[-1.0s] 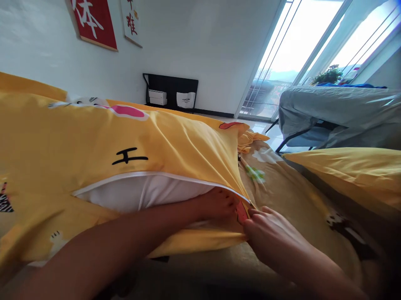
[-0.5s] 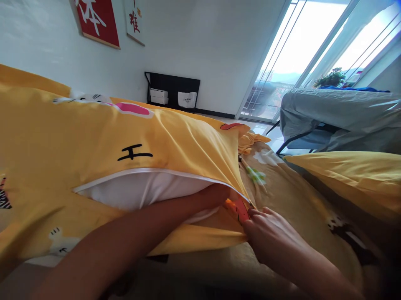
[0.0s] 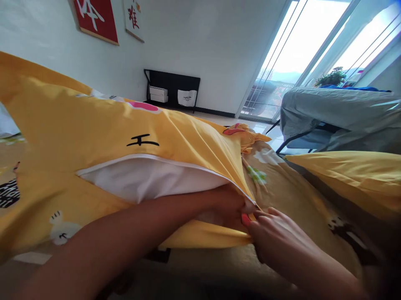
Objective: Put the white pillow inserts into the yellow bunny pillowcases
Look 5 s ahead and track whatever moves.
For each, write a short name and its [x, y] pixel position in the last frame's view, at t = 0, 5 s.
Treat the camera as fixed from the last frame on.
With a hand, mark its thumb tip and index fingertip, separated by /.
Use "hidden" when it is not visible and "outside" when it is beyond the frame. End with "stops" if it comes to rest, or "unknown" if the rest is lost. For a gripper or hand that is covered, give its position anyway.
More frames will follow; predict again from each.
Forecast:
yellow bunny pillowcase: [128, 146] [153, 178]
white pillow insert: [154, 179] [167, 136]
right hand: [260, 237]/[251, 241] [238, 181]/[234, 187]

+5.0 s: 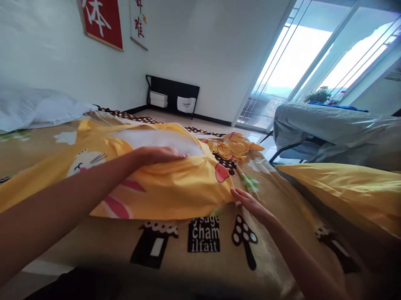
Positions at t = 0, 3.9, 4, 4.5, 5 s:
yellow bunny pillowcase: [147, 182] [175, 193] [175, 193] [180, 197] [173, 204]
white pillow insert: [164, 141] [196, 158] [196, 157] [182, 156] [183, 163]

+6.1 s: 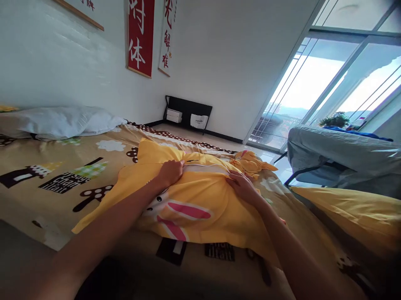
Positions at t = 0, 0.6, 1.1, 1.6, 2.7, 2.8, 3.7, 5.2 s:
yellow bunny pillowcase: [194, 198] [197, 193] [191, 199] [193, 200] [201, 172] [202, 179] [198, 206] [229, 223]
white pillow insert: [206, 169] [206, 164] [204, 169] [205, 166] [213, 128] [214, 143] [210, 172] [248, 202]
left hand: [181, 165]/[180, 167] [191, 149]/[188, 150] [176, 162]/[175, 163] [174, 147]/[172, 152] [179, 117]/[176, 119] [181, 137]/[178, 139] [163, 153]/[158, 159] [159, 143]/[147, 160]
right hand: [225, 179]/[224, 182] [231, 177]/[238, 186] [226, 183]/[231, 191] [232, 178]/[233, 171] [251, 146]/[253, 151] unknown

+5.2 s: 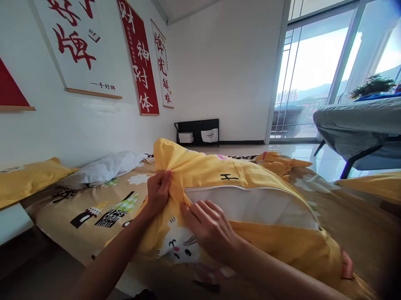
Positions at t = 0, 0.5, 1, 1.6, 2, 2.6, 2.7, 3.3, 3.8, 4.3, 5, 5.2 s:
yellow bunny pillowcase: [241, 229] [218, 223] [218, 216] [207, 218] [201, 223] stops
white pillow insert: [254, 206] [237, 195] [219, 182] [203, 184] [216, 196] [216, 193] stops
left hand: [169, 171]/[164, 186] [157, 164]/[154, 176] [164, 176]/[163, 179] [258, 208]/[248, 202] [295, 224]/[290, 218] [277, 221]/[285, 222] [277, 220]/[284, 219] [278, 217]/[283, 220] [278, 222]/[283, 227] [288, 236]/[286, 236] [277, 225]/[279, 229] [279, 224]/[282, 225]
right hand: [188, 212]/[184, 210] [210, 213]/[199, 194] [261, 183]/[261, 186] [278, 194]/[279, 197] [287, 209]/[292, 213] [275, 219]/[277, 213] [276, 221]/[277, 213] [282, 217]/[278, 214] [274, 219]/[284, 223] unknown

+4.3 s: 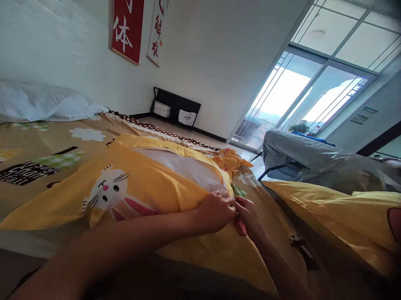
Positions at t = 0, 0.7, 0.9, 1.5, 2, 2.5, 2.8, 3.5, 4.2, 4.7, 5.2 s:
yellow bunny pillowcase: [163, 197] [161, 196] [162, 195] [161, 192] [163, 184] [163, 183] [164, 185] [165, 185] [165, 183] [164, 188] [164, 184]
white pillow insert: [185, 169] [185, 169] [184, 168] [184, 167] [181, 161] [179, 162] [184, 164] [185, 163] [176, 161] [183, 169] [182, 164]
left hand: [232, 214]/[230, 213] [227, 205]/[227, 207] [229, 204]/[230, 205] [229, 201]/[228, 199] [241, 192]/[242, 182] [238, 191]/[234, 182] [248, 193]/[243, 183] [241, 194]/[237, 186] [215, 186]/[216, 188] [205, 202]/[200, 202] [204, 187]/[203, 190]

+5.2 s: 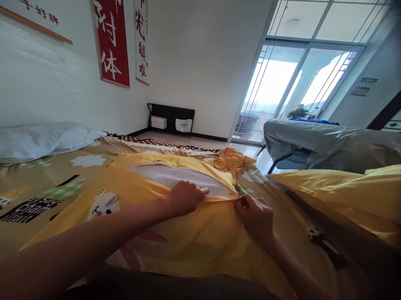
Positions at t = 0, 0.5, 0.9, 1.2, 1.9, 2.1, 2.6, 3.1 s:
yellow bunny pillowcase: [160, 198] [165, 209] [165, 216] [168, 217] [163, 205] stops
left hand: [199, 195]/[200, 198] [217, 196]/[215, 190] [227, 192]/[227, 195] [220, 192]/[222, 193] [228, 192]/[226, 189] [229, 191]/[226, 186] [232, 197]/[228, 197] [233, 196]/[229, 195]
right hand: [241, 198]/[240, 206] [238, 196]/[237, 202] [239, 196]/[237, 202] [238, 197]/[236, 196] [233, 194]/[232, 200] [233, 195]/[235, 204] [234, 197]/[235, 207] [234, 201]/[235, 210]

